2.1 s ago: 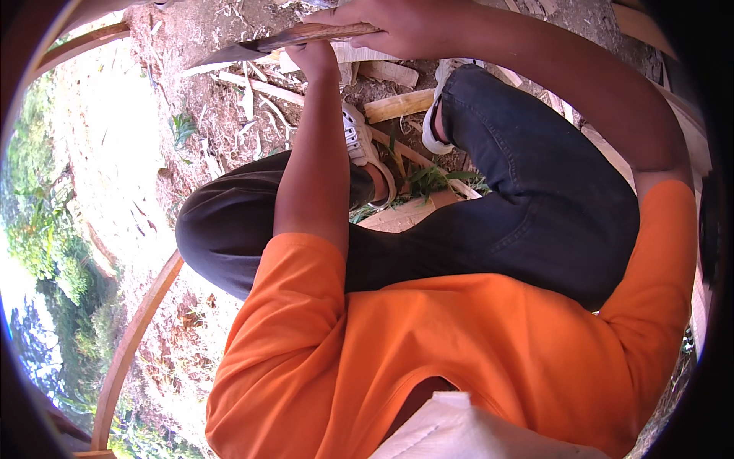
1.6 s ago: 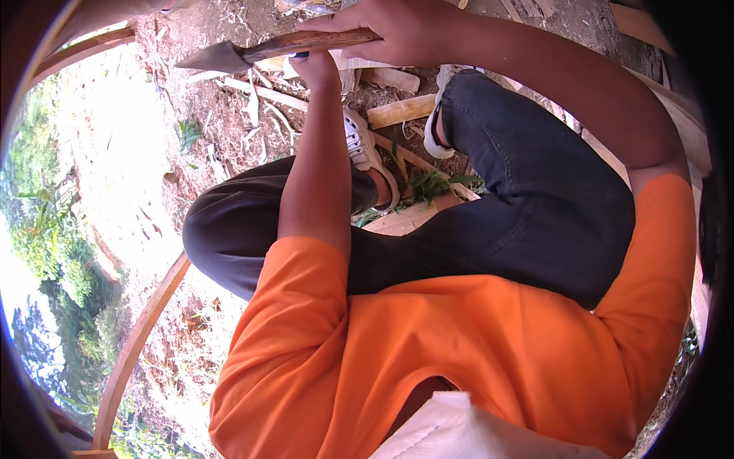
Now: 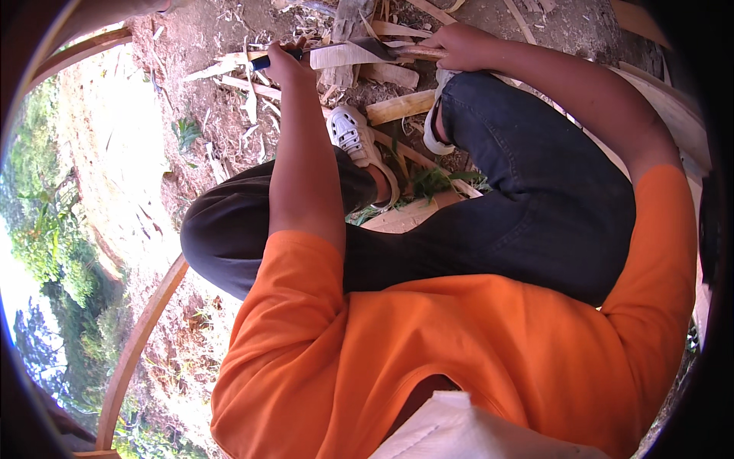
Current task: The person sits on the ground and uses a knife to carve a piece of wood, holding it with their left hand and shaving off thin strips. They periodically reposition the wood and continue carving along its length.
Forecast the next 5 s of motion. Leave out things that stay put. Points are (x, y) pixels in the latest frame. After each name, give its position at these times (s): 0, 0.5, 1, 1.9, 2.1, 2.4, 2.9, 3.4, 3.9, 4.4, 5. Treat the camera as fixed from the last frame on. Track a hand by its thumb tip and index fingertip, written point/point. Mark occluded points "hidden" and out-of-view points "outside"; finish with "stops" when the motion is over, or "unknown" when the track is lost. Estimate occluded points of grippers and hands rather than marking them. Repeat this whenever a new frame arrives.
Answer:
wooden-handled adze with metal blade: (415, 52) (421, 34) (424, 48) (422, 42) (423, 42) (423, 43) (424, 44) (425, 45) (378, 14) (268, 32) (291, 41)
blue-handled screwdriver: (289, 55) (283, 61) (296, 33) (289, 40) (298, 44) (296, 44) (295, 44) (302, 42) (298, 46) stops
thin pale strip of wood: (333, 56) (343, 59) (340, 72) (350, 59) stops
left hand: (273, 43)/(281, 48) (252, 56)/(270, 55) (306, 16)/(309, 32) (288, 17)/(292, 29) (299, 21)/(300, 34) (293, 22)/(294, 32) (291, 23)/(291, 32) (299, 22)/(302, 33) (298, 25)/(305, 38) (301, 25)/(299, 21) (311, 25)/(299, 21)
right hand: (440, 62)/(419, 46) (445, 47)/(424, 29) (450, 59)/(431, 43) (451, 55)/(427, 39) (450, 55)/(426, 39) (451, 55)/(427, 40) (452, 57)/(428, 41) (455, 58)/(428, 42) (389, 23)/outside (330, 43)/(314, 29) (345, 43)/(322, 27)

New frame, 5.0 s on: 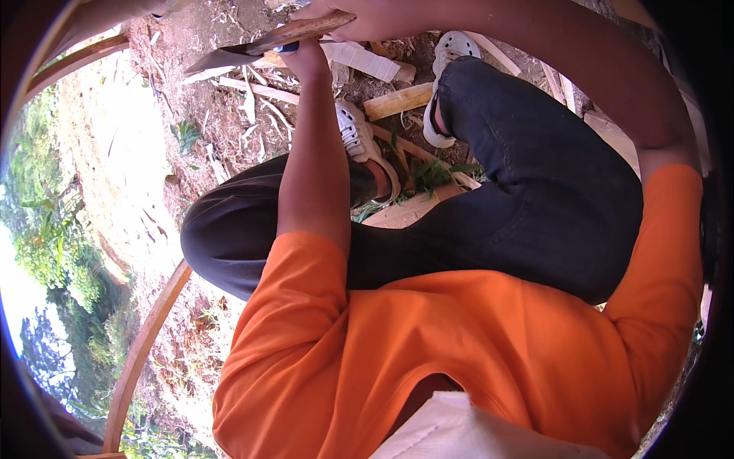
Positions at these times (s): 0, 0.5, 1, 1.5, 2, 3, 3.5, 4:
wooden-handled adze with metal blade: (287, 34) (253, 27) (271, 36) (265, 39) (293, 16) (405, 57) (391, 54) (373, 54)
blue-handled screwdriver: (294, 46) (293, 46) (292, 48) (291, 49) (301, 53) (298, 71) (300, 17) (267, 2)
thin pale strip of wood: (350, 56) (352, 54) (351, 55) (352, 57) (341, 52) (335, 52) (350, 59) (341, 51)
left hand: (308, 20)/(296, 16) (299, 19)/(302, 17) (305, 21)/(299, 16) (303, 25)/(294, 21) (291, 35)/(298, 40) (271, 68)/(283, 71) outside/(307, 17) outside
right hand: (340, 35)/(317, 20) (330, 27)/(314, 22) (335, 28)/(323, 24) (339, 35)/(325, 32) (351, 19)/(336, 10) (437, 67)/(414, 55) (431, 62)/(402, 49) (413, 52)/(385, 48)

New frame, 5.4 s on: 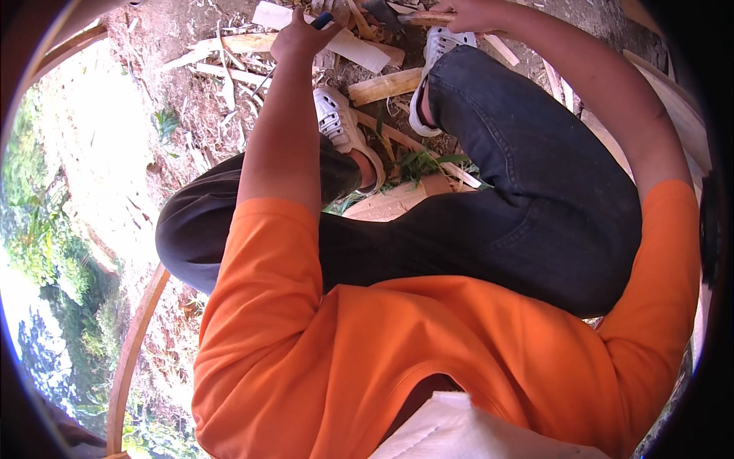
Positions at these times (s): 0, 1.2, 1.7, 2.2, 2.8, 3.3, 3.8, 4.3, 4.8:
wooden-handled adze with metal blade: (422, 18) (410, 18) (413, 19) (412, 19) (414, 20) (414, 15) (400, 1) (259, 15) (244, 21)
blue-handled screwdriver: (320, 22) (258, 20) (260, 22) (263, 22) (262, 23) (260, 20) (267, 23) (266, 27) (263, 31)
left hand: (346, 27)/(301, 12) (250, 1)/(253, 12) (249, 5)/(254, 14) (251, 3)/(256, 14) (248, 5)/(255, 12) outside/(262, 6) (263, 4)/(273, 11) (267, 5)/(267, 5) (274, 5)/(266, 3)
right hand: (454, 33)/(435, 22) (445, 32)/(433, 20) (445, 32)/(433, 21) (447, 31)/(432, 22) (448, 34)/(431, 21) (445, 31)/(426, 15) (438, 10)/outside (317, 16)/(302, 4) unknown

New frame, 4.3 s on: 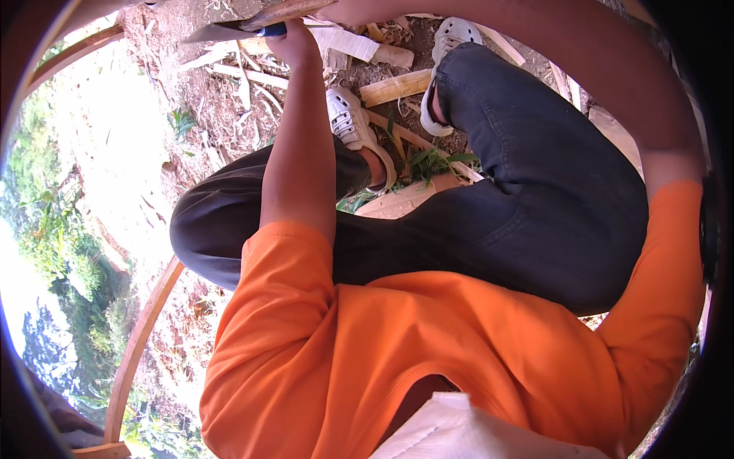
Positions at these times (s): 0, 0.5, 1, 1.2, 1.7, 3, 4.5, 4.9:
wooden-handled adze with metal blade: (273, 14) (259, 19) (244, 25) (238, 27) (265, 1) (358, 42) (419, 1) (409, 9)
left hand: (280, 8)/(280, 8) (288, 7)/(279, 5) (285, 6)/(284, 7) (294, 8)/(284, 5) (279, 21)/(286, 25) outside/(293, 10) (292, 13)/(294, 20) (289, 10)/(297, 22)

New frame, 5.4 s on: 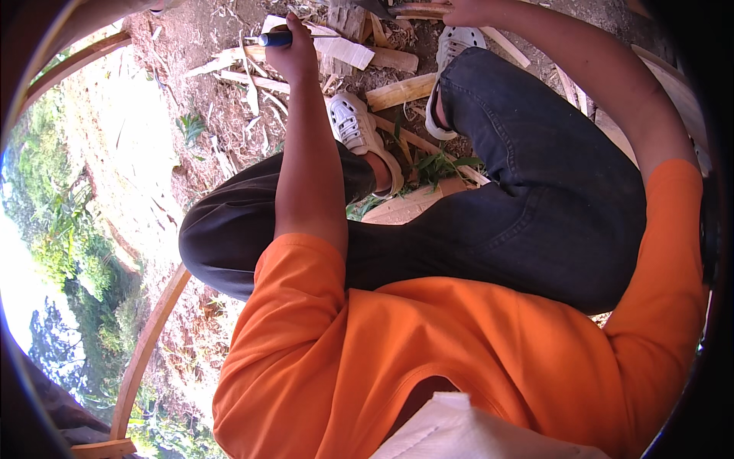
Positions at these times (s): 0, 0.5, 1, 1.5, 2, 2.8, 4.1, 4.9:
wooden-handled adze with metal blade: (413, 8) (393, 5) (279, 18) (279, 47) (267, 28) (242, 36) (276, 34) (260, 46)
thin pale strip of wood: (321, 41) (320, 42) (330, 48) (339, 53) (335, 48) (332, 49) (324, 42) (330, 47)
left hand: (294, 17)/(297, 28) (298, 19)/(305, 29) (305, 15)/(307, 21) (324, 17)/(319, 16) (304, 19)/(306, 22) (306, 27)/(302, 27) (302, 23)/(298, 21) (304, 19)/(297, 15)
right hand: (451, 20)/(442, 14) (431, 12)/(427, 6) (348, 14)/(339, 1) (346, 40)/(330, 32) (335, 27)/(319, 16) (324, 21)/(315, 15) (332, 24)/(319, 22) (328, 37)/(318, 31)

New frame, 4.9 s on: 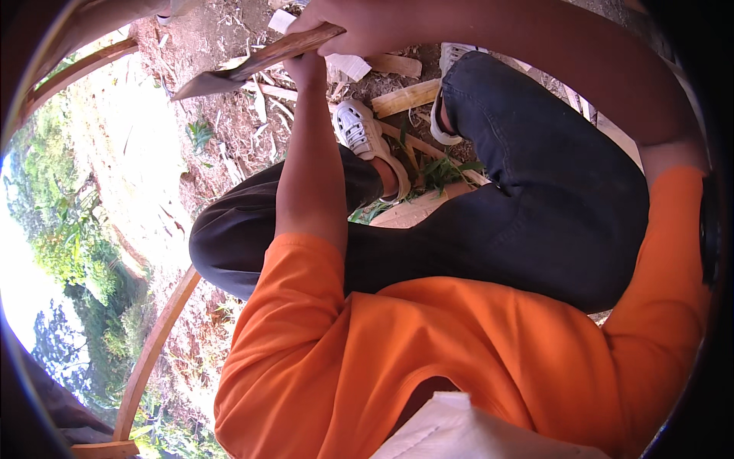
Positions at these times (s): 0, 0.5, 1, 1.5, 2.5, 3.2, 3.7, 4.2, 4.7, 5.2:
wooden-handled adze with metal blade: (266, 57) (259, 24) (353, 12) (417, 21) (430, 40) (430, 40) (430, 40) (430, 40) (430, 40) hidden
blue-handled screwdriver: (293, 64) (290, 67) (296, 87) (284, 61) (397, 19) (420, 37) outside outside outside (198, 101)
thin pale strip of wood: (333, 57) (321, 50) (315, 47) (315, 47) (315, 47) (319, 51) (288, 19) (75, 116) (120, 173) (133, 153)
left hand: (307, 31)/(300, 28) (289, 49)/(296, 54) (285, 79)/(294, 80) (276, 47)/(283, 52) (396, 39)/(389, 30) (316, 37)/(277, 52) (290, 22)/(287, 14) (131, 89)/(129, 86) (128, 168)/(128, 146) (123, 137)/(112, 125)
right hand: (328, 48)/(319, 43) (319, 16)/(308, 8) (384, 20)/(388, 14) (441, 35)/(438, 26) outside/(414, 24) (440, 37)/(452, 36) (394, 10)/outside unknown

